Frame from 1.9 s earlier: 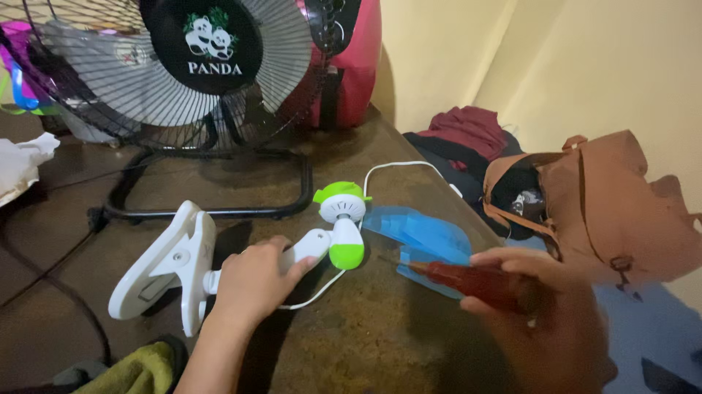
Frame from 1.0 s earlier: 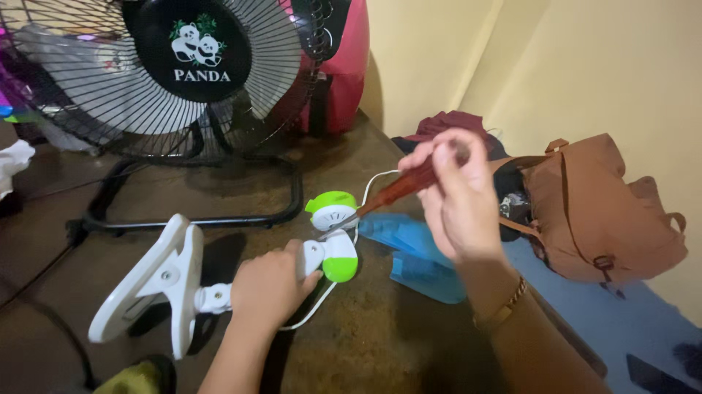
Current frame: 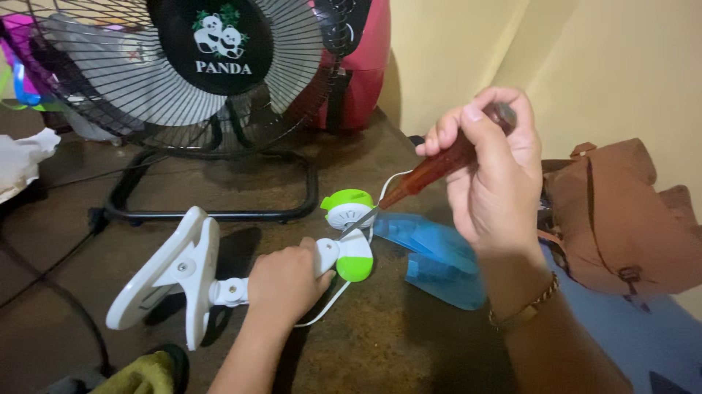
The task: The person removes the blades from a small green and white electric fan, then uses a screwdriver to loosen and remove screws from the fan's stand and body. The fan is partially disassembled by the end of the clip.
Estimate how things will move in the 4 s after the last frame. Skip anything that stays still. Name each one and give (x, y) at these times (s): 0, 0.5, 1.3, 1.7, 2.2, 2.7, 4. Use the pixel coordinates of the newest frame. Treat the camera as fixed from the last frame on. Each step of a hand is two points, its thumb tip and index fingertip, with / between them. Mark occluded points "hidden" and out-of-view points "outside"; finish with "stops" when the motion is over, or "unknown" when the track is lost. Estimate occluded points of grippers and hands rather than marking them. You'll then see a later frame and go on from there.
small green and white clip fan: (322, 256) (324, 257) (324, 257) (325, 257) (311, 268) (297, 279) (320, 285)
red-handled screwdriver: (417, 180) (398, 182) (389, 182) (389, 182) (413, 191) (392, 219) (308, 229)
left hand: (330, 278)/(306, 261) (332, 278)/(308, 261) (332, 278)/(310, 260) (332, 277)/(310, 260) (306, 250)/(277, 201) (198, 254)/(182, 279) (252, 287)/(223, 232)
right hand: (472, 111)/(477, 107) (440, 113)/(445, 106) (419, 113)/(424, 108) (418, 110)/(423, 106) (468, 118)/(473, 122) (494, 116)/(464, 137) (354, 83)/(331, 137)

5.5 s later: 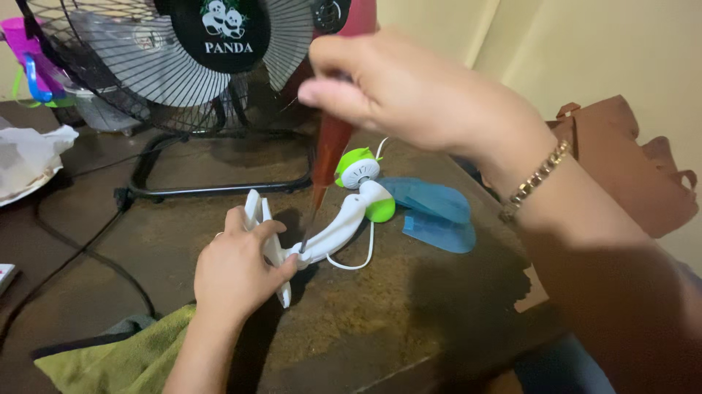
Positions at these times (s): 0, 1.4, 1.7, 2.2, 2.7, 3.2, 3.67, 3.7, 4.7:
small green and white clip fan: (327, 240) (326, 237) (328, 238) (326, 241) (329, 242) (348, 243) (351, 246) (351, 246) (344, 241)
red-handled screwdriver: (326, 164) (329, 178) (323, 186) (310, 177) (332, 181) (358, 183) (346, 169) (348, 171) (362, 198)
left hand: (294, 262)/(279, 225) (284, 267)/(269, 224) (285, 270)/(272, 226) (289, 270)/(275, 229) (291, 272)/(276, 231) (312, 254)/(288, 197) (321, 192)/(309, 151) (321, 182)/(311, 142) (301, 250)/(282, 221)
right hand: (315, 96)/(351, 98) (298, 125)/(323, 104) (317, 177)/(277, 149) (255, 92)/(303, 96) (314, 123)/(333, 91) (340, 120)/(337, 84) (339, 118)/(339, 73) (341, 114)/(334, 68) (350, 187)/(332, 158)

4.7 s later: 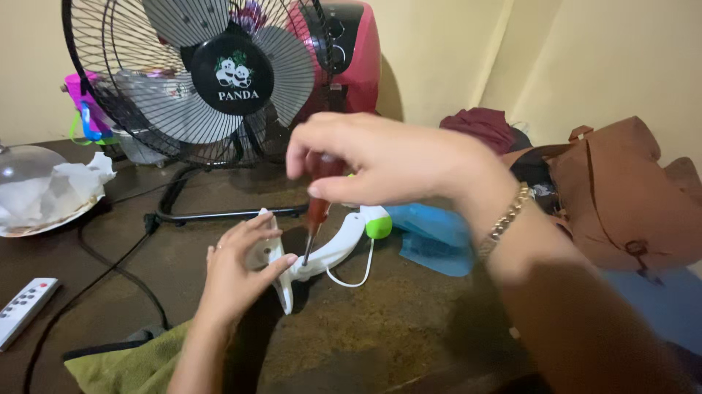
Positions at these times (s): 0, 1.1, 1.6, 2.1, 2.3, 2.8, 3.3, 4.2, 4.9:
red-handled screwdriver: (318, 206) (325, 196) (326, 201) (334, 189) (340, 189) (343, 186) (320, 181) stops
left hand: (293, 259)/(278, 234) (240, 241)/(271, 237) (247, 242)/(272, 237) (251, 240)/(272, 234) (251, 241)/(272, 235) (252, 240)/(270, 234) (257, 243)/(271, 234) stops
right hand: (303, 196)/(295, 174) (314, 186)/(310, 135) (319, 186)/(323, 143) (312, 157)/(327, 120) (331, 136)/(356, 127) (325, 135)/(356, 121) (286, 123)/(302, 102) (302, 136)/(336, 134) (312, 143)/(314, 118)

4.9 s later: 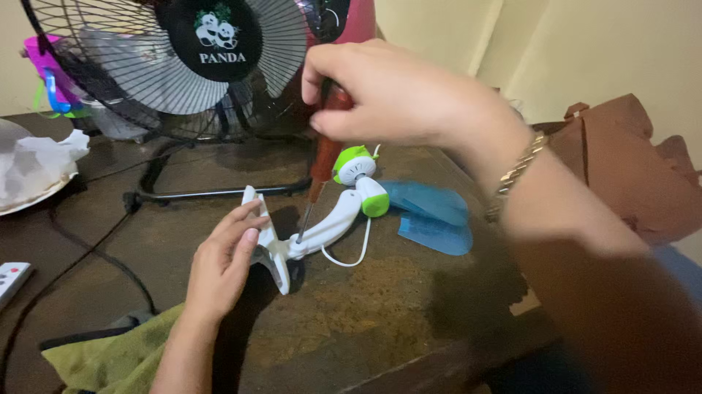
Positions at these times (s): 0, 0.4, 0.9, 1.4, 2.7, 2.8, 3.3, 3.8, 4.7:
red-handled screwdriver: (324, 164) (327, 166) (318, 165) (324, 165) (307, 169) (312, 168) (300, 161) (302, 150) (313, 152)
left hand: (252, 233)/(263, 220) (253, 233)/(264, 221) (254, 233)/(265, 221) (256, 234)/(265, 220) (292, 275)/(264, 231) (287, 273)/(268, 232) (277, 271)/(272, 236) stops
right hand: (312, 121)/(314, 93) (306, 106)/(343, 83) (294, 113)/(308, 94) (301, 104)/(331, 88) (278, 126)/(307, 111) (283, 104)/(341, 111) (303, 137)/(295, 123) (314, 55)/(298, 56) (334, 74)/(320, 59)

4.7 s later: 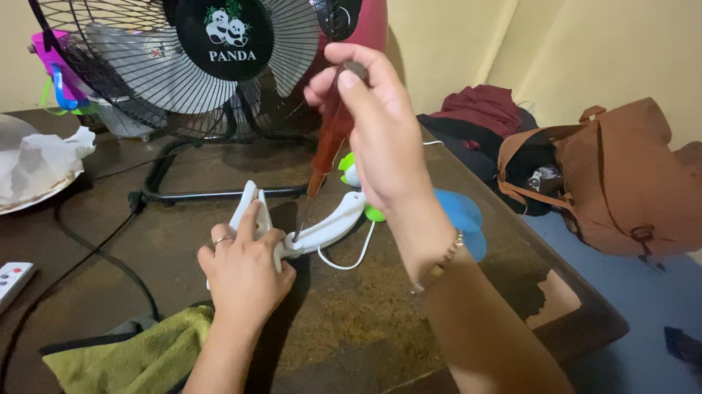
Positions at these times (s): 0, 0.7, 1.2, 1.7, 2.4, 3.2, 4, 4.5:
red-handled screwdriver: (324, 158) (304, 158) (334, 157) (324, 170) (308, 172) (318, 165) (322, 166) (317, 172)
left hand: (279, 272)/(279, 239) (279, 272)/(280, 241) (278, 269)/(279, 240) (279, 273)/(282, 243) (296, 265)/(290, 248) stops
right hand: (348, 77)/(333, 60) (280, 77)/(320, 93) (329, 88)/(372, 105) (321, 154)/(307, 130) (304, 144)/(308, 131) (321, 140)/(308, 115) (286, 87)/(313, 81) (297, 148)/(303, 119)

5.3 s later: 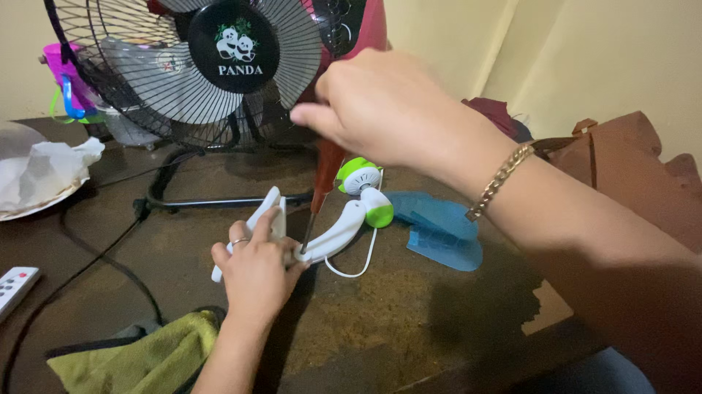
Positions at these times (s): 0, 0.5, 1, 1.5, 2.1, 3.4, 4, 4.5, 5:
small green and white clip fan: (336, 236) (335, 234) (335, 235) (332, 232) (331, 229) (338, 203) (330, 186) (324, 192) (313, 211)
red-handled screwdriver: (325, 177) (332, 173) (352, 173) (407, 257) (343, 281) stops
left hand: (304, 271)/(294, 250) (293, 279)/(293, 244) (293, 278)/(291, 242) (288, 270)/(290, 239) (293, 268)/(291, 231) (309, 237)/(295, 211) (317, 241)/(301, 208) (306, 251)/(295, 225) (302, 244)/(287, 228)
right hand: (303, 116)/(345, 116) (315, 111)/(347, 105) (346, 129)/(365, 122) (464, 219)/(456, 225) (377, 261)/(382, 243) (354, 194)/(357, 180) (327, 182)/(349, 165) (327, 184)/(332, 177) (333, 189)/(328, 195)

